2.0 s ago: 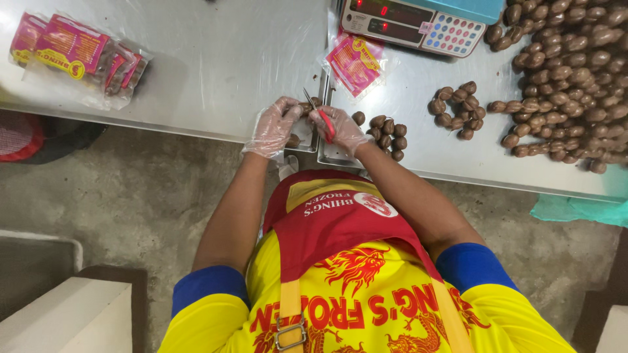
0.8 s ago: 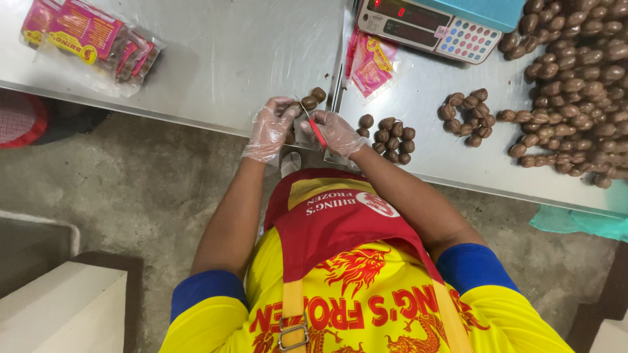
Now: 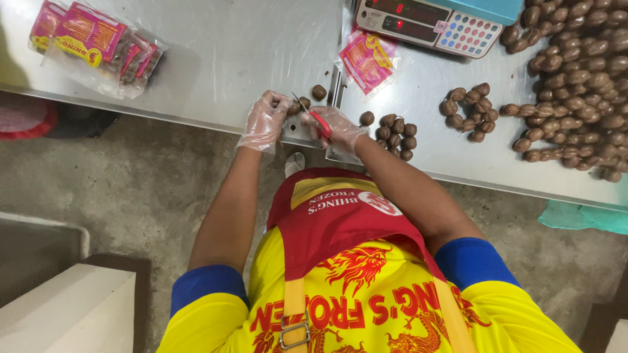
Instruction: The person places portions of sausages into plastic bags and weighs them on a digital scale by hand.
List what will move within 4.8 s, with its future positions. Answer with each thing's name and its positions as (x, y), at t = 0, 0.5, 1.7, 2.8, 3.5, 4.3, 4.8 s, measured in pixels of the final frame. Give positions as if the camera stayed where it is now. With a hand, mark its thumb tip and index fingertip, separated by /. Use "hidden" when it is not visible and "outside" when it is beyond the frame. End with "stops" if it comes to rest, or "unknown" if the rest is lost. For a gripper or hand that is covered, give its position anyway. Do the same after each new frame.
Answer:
red-handled scissors: (314, 117) (321, 128) (350, 125) stops
short string of three sausages: (289, 109) (267, 91) (280, 99) stops
pink-labelled plastic bag: (368, 62) (368, 62) (368, 60) (377, 108) (384, 122) (367, 177) (376, 108)
left hand: (287, 102)/(287, 103) (266, 83)/(264, 80) (346, 58)/(341, 57) (361, 76)/(344, 67) (374, 102)/(381, 99) (341, 172)/(352, 173) (360, 134)/(357, 108)
right hand: (302, 117)/(306, 126) (310, 127)/(305, 125) (374, 130)/(372, 124) (386, 106)/(387, 111) (389, 113)/(393, 115) (373, 176)/(372, 178) (385, 118)/(385, 116)

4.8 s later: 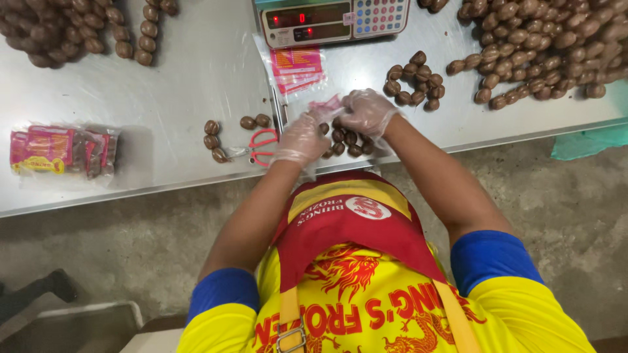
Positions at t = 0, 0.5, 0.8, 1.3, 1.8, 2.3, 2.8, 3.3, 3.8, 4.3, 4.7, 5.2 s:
folded string of linked sausages: (344, 139) (344, 139) (344, 139) (346, 141) (341, 142) (338, 139) (336, 126) (341, 118) (341, 119) (343, 114) (342, 112) (335, 112)
pink-labelled plastic bag: (327, 108) (334, 111) (342, 115) (339, 113) (334, 120) (328, 122) (326, 120) (336, 116) stops
left hand: (325, 136)/(315, 113) (317, 119)/(318, 114) (336, 149)/(326, 114) (338, 129)/(321, 120) (332, 163)/(329, 128) (324, 158)/(324, 129) (315, 149)/(326, 127) (321, 142)/(329, 122) (352, 152)/(342, 126) (343, 144)/(340, 119) (340, 143)/(338, 112) (339, 142)/(331, 103)
right hand: (343, 112)/(345, 110) (355, 142)/(352, 133) (353, 144)/(353, 130) (348, 129)/(354, 126) (347, 146)/(358, 128) (344, 166)/(342, 133) (336, 150)/(345, 120) (353, 144)/(354, 128) (359, 143)/(358, 136) (357, 147)/(358, 146) (358, 149)/(355, 145) (339, 142)/(343, 127)

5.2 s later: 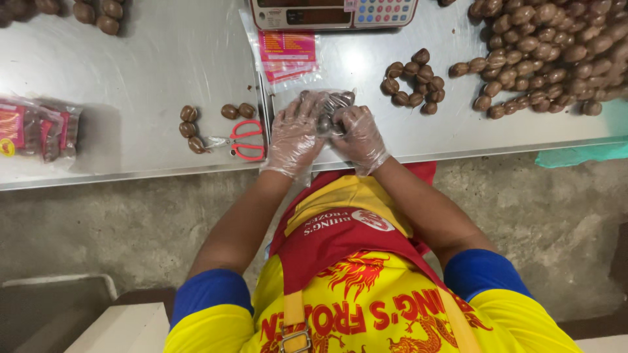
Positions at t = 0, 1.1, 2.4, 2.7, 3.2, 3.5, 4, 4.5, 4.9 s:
single round sausage: (246, 111) (238, 100) hidden hidden hidden hidden hidden hidden hidden
folded string of linked sausages: (329, 109) (323, 112) (327, 111) (328, 111) (327, 108) (325, 109) (328, 105) (344, 83) outside
pink-labelled plastic bag: (329, 109) (323, 114) (327, 112) (328, 112) (328, 109) (325, 112) (330, 108) (346, 80) outside
left hand: (329, 136)/(323, 94) (252, 110)/(247, 101) (323, 134)/(324, 116) (322, 131)/(322, 112) (320, 118)/(317, 102) (321, 139)/(322, 121) (303, 119)/(316, 107) (337, 91)/(337, 81) outside
right hand: (328, 137)/(335, 121) (331, 139)/(336, 121) (335, 141)/(338, 126) (337, 139)/(339, 126) (339, 137)/(340, 126) (334, 137)/(340, 129) (348, 120)/(343, 112) (363, 84)/(361, 75) (377, 113)/(374, 108)

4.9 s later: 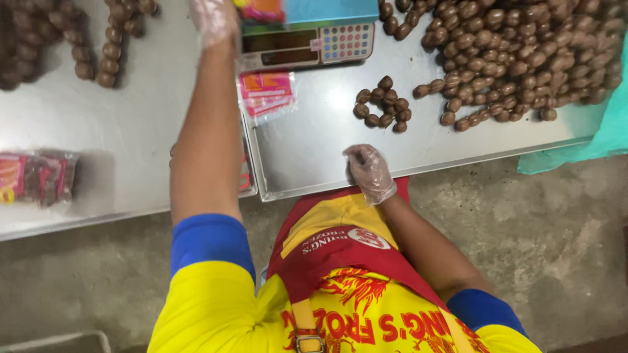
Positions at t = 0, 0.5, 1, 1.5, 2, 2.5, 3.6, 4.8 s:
folded string of linked sausages: (261, 12) (244, 4) (244, 4) (217, 36) (30, 152) (15, 174) hidden hidden
pink-labelled plastic bag: (258, 9) (237, 0) (237, 0) (212, 33) (29, 149) (37, 177) stops
curled string of linked sausages: (383, 106) (383, 106) (383, 106) (383, 106) (383, 106) (383, 106) (399, 103) (366, 132)
left hand: outside outside/(174, 7) outside/(185, 3) (183, 30)/(192, 42) (11, 157)/(14, 155) outside (386, 117)/(382, 101) (345, 147)/(337, 125)
right hand: (350, 159)/(347, 155) (353, 154)/(349, 152) (350, 156)/(347, 155) (343, 158)/(342, 156) (340, 154)/(340, 152) (345, 154)/(345, 153) (408, 114)/(419, 115) (389, 131)/(381, 114)

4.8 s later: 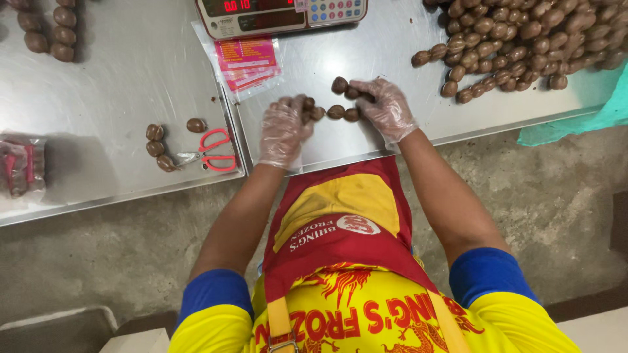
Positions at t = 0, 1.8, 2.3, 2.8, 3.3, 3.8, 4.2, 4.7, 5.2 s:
curled string of linked sausages: (336, 104) hidden outside outside outside (297, 81) (339, 100) (291, 114) (282, 122)
left hand: (311, 122)/(301, 96) (286, 154)/(284, 143) (283, 154)/(281, 145) (281, 154)/(280, 146) (283, 153)/(281, 145) (301, 123)/(287, 104) (333, 112)/(314, 73) (267, 136)/(268, 108) (273, 149)/(271, 117)

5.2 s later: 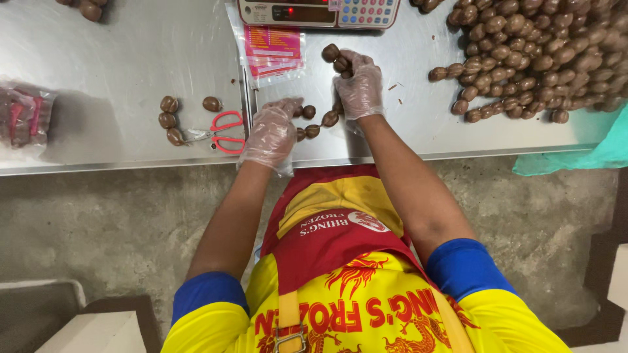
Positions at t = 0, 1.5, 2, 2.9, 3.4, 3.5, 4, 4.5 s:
curled string of linked sausages: (321, 103) (334, 118) stops
pink-labelled plastic bag: (273, 52) (288, 54) (288, 50) (288, 88) (302, 83) (301, 80) (316, 72) (319, 71)
left hand: (298, 133)/(301, 100) (288, 46)/(281, 42) (292, 55)/(283, 47) (284, 46)/(282, 50) (288, 101)/(276, 69) (283, 99)/(276, 70) (290, 88)/(302, 73) (286, 91)/(290, 66)
right hand: (343, 81)/(342, 53) (355, 131)/(356, 112) (334, 75)/(355, 38) (299, 122)/(297, 113) (295, 97)/(309, 114) (295, 98)/(309, 112) (336, 78)/(338, 69) (339, 92)/(342, 94)

